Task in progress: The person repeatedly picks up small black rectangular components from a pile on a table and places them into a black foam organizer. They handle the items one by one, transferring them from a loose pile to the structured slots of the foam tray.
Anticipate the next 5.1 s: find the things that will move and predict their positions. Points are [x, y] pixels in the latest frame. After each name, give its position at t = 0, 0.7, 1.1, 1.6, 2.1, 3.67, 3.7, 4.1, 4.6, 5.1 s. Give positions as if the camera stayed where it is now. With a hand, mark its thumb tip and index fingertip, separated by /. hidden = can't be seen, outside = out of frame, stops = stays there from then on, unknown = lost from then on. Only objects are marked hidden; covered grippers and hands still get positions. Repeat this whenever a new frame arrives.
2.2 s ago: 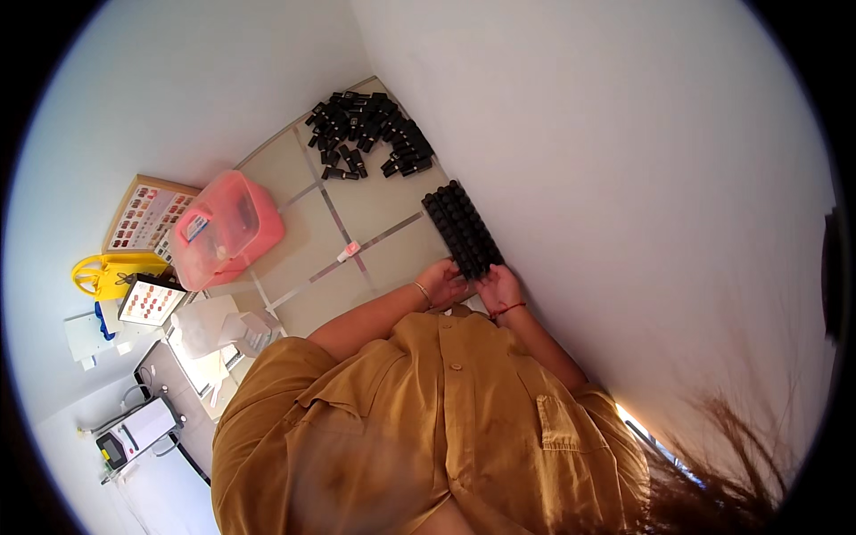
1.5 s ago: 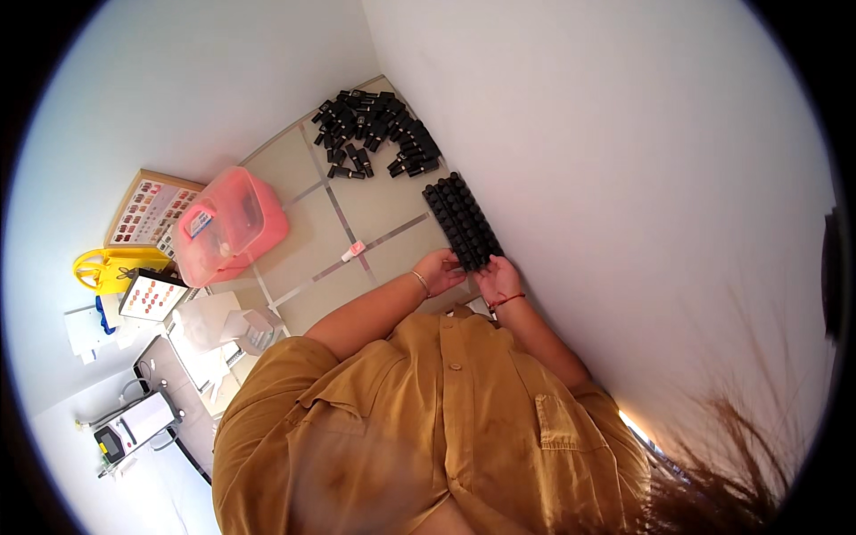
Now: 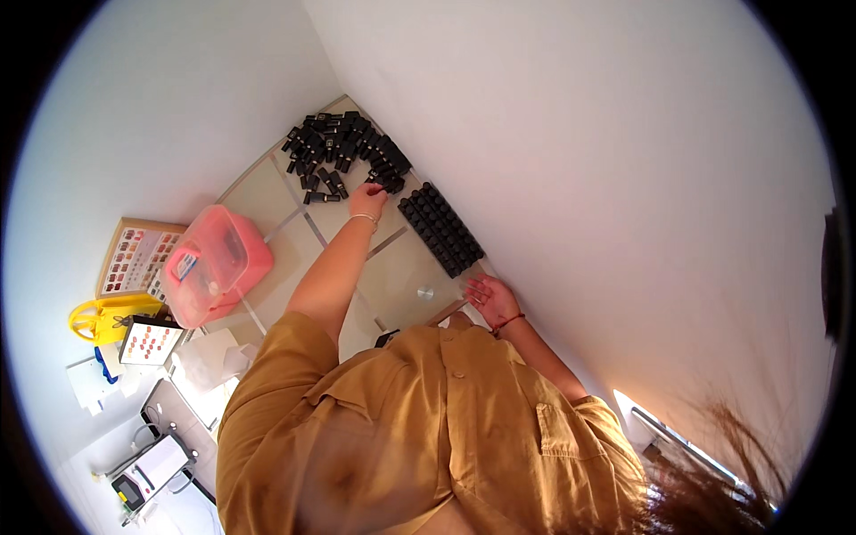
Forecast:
small black bottle: [376, 183] [436, 298] [456, 294] [463, 277] [461, 276] hidden hidden hidden hidden hidden
small black bottle: hidden [372, 185] [372, 185] [372, 185] [372, 185] [372, 185] [372, 185] [369, 184] [374, 195] [384, 250]
left hand: [384, 194]/[380, 189] [440, 300]/[437, 293] [447, 298]/[452, 284] [429, 299]/[432, 286] [410, 291]/[414, 281] [381, 242]/[379, 230] [380, 236]/[377, 222] [372, 207]/[372, 190] [368, 217]/[370, 210] [374, 255]/[376, 245]
right hand: [486, 281]/[479, 276] [456, 299]/[449, 299] [458, 300]/[453, 292] [465, 290]/[466, 279] [462, 289]/[465, 276] [478, 280]/[480, 267] [479, 281]/[481, 268] [485, 284]/[484, 271] [484, 289]/[478, 282] [473, 298]/[467, 293]

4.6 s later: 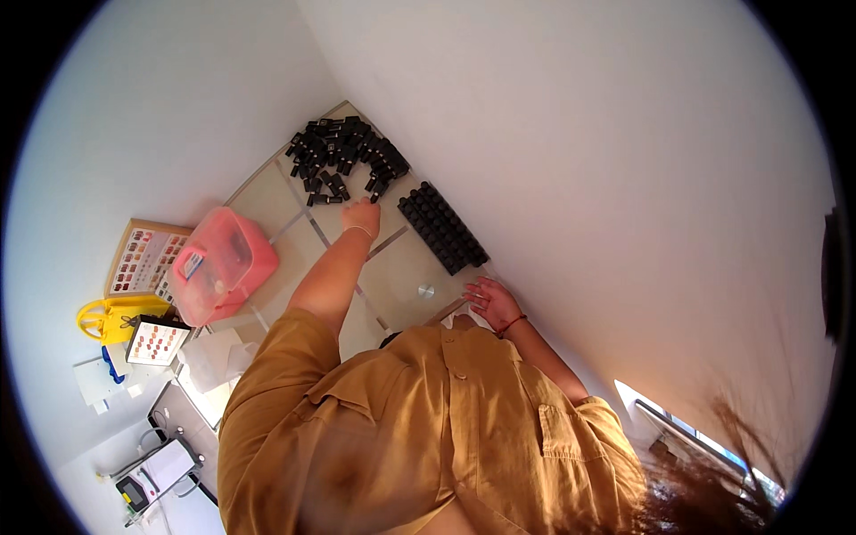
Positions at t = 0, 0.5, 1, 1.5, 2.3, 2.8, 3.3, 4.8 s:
small black bottle: [374, 195] [384, 249] [433, 300] [436, 305] [458, 285] [468, 270] [470, 269] hidden
left hand: [370, 218]/[372, 211] [375, 254]/[377, 244] [429, 299]/[434, 297] [432, 307]/[442, 301] [444, 296]/[449, 293] [460, 295]/[469, 285] [461, 294]/[470, 284] [388, 190]/[381, 182]
right hand: [484, 286]/[478, 279] [473, 295]/[468, 291] [455, 304]/[450, 297] [454, 305]/[447, 297] [464, 297]/[466, 286] [475, 285]/[473, 271] [477, 283]/[473, 269] [484, 280]/[480, 272]

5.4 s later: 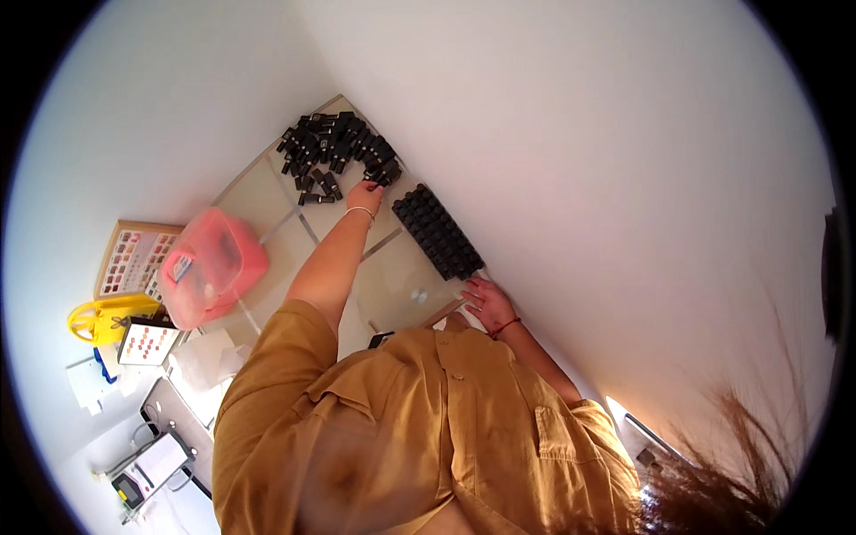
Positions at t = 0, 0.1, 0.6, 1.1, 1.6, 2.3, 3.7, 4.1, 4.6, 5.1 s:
small black bottle: [374, 182] [370, 190] [392, 284] [435, 300] [449, 288] hidden hidden hidden hidden hidden
small black bottle: hidden hidden [365, 181] [365, 181] [365, 181] [365, 181] [365, 181] [365, 181] [366, 177] [360, 207]
left hand: [382, 187]/[377, 186] [375, 193]/[368, 192] [396, 283]/[386, 279] [443, 297]/[433, 292] [445, 305]/[444, 295] [399, 274]/[411, 265] [342, 211]/[348, 201] [349, 206]/[370, 187] [360, 205]/[368, 190] [365, 228]/[368, 221]
right hand: [480, 287]/[473, 279] [477, 288]/[471, 280] [471, 291]/[467, 282] [456, 305]/[449, 297] [458, 301]/[454, 289] [460, 297]/[458, 284] [467, 293]/[461, 285] stops

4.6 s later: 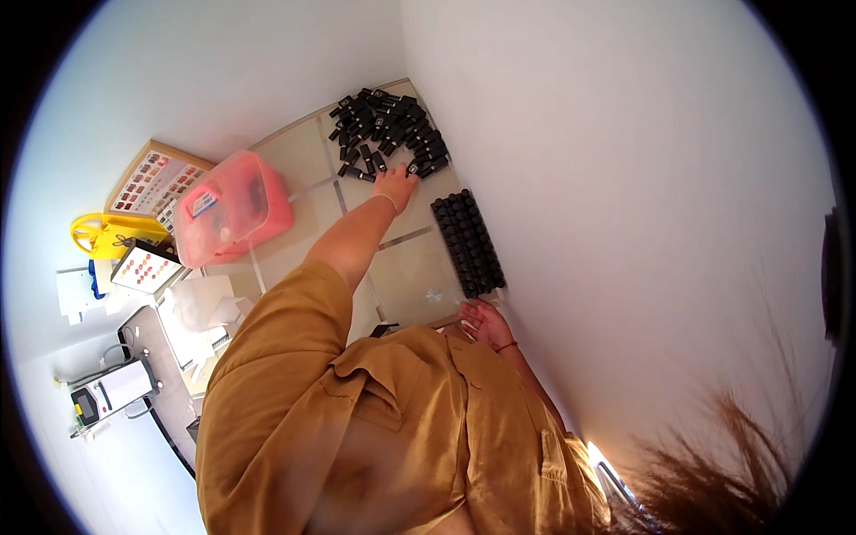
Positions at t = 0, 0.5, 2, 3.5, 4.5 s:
small black bottle: [413, 167] [401, 195] [471, 317] hidden hidden
small black bottle: [362, 175] [362, 175] [362, 175] [361, 175] [401, 251]
left hand: [399, 193]/[410, 179] [398, 217]/[403, 210] [459, 313]/[475, 308] [369, 202]/[375, 189] [394, 260]/[391, 243]
right hand: [480, 308]/[475, 301] [480, 308]/[476, 302] [465, 317]/[470, 303] [497, 303]/[496, 294] [476, 316]/[470, 316]

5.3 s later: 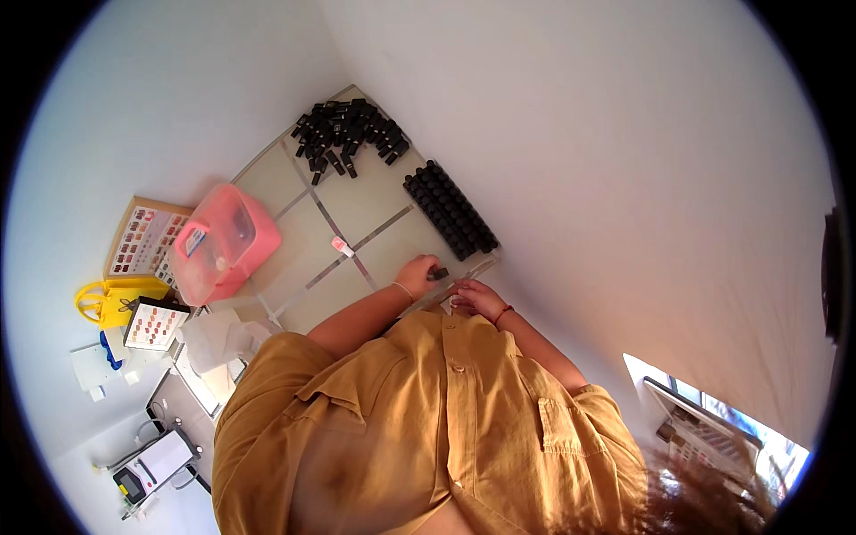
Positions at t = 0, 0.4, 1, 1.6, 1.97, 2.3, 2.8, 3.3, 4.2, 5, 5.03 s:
small black bottle: [437, 274] [455, 273] [475, 259] hidden hidden hidden hidden hidden hidden hidden hidden
small black bottle: [349, 165] [349, 165] [349, 165] [349, 165] [349, 165] [349, 165] [371, 212] [434, 271] [474, 268] hidden hidden
left hand: [437, 283]/[436, 270] [455, 283]/[448, 271] [458, 282]/[468, 270] [400, 247]/[402, 242] [355, 199]/[354, 182] [359, 191]/[360, 174] [364, 219]/[359, 213] [431, 279]/[433, 270] [459, 292]/[469, 271] stops
right hand: [460, 291]/[456, 284] [463, 287]/[463, 274] [475, 278]/[473, 267] [481, 270]/[480, 262] [481, 269]/[481, 262] [487, 279]/[485, 277] [485, 274]/[483, 276] [473, 280]/[469, 277] [480, 272]/[477, 265] [487, 261]/[483, 249] [487, 261]/[483, 249]

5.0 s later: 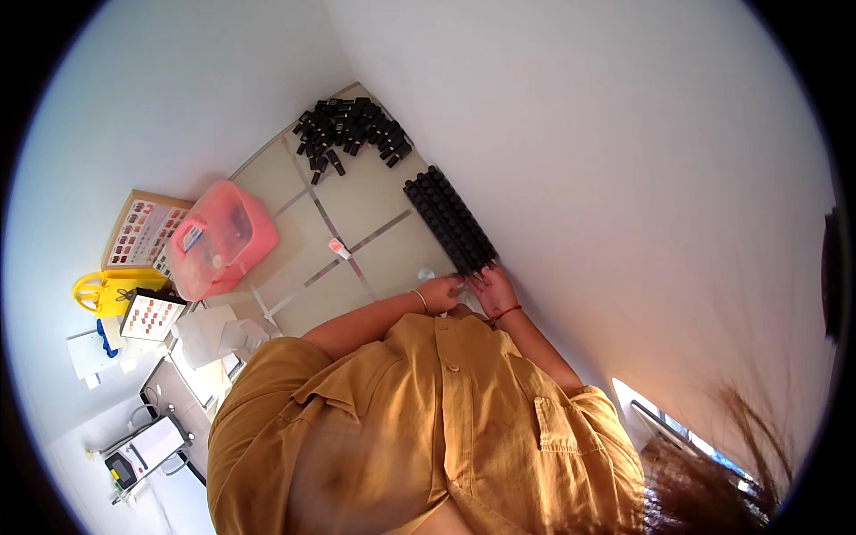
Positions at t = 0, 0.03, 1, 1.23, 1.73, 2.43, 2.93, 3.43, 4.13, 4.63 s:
black organizer block of small bottles: [451, 221] [451, 221] [450, 221] [450, 220] [440, 207] stops
small black bottle: [336, 163] [336, 163] [336, 163] [336, 163] [336, 163] [337, 162] [348, 182] [419, 275] [467, 270] [475, 254]
left hand: [456, 297]/[464, 281] [456, 297]/[465, 282] [461, 291]/[463, 279] [461, 291]/[461, 273] [447, 281]/[450, 261] [347, 192]/[347, 174] [352, 206]/[353, 197] [413, 273]/[417, 268] [453, 294]/[469, 273] [411, 274]/[419, 261]
right hand: [484, 270]/[481, 258] [485, 270]/[481, 258] [489, 268]/[482, 258] [489, 266]/[480, 258] [480, 253]/[472, 246] [484, 260]/[478, 255] [481, 268]/[475, 264] [458, 287]/[453, 283] [463, 284]/[457, 275] [472, 266]/[467, 258]

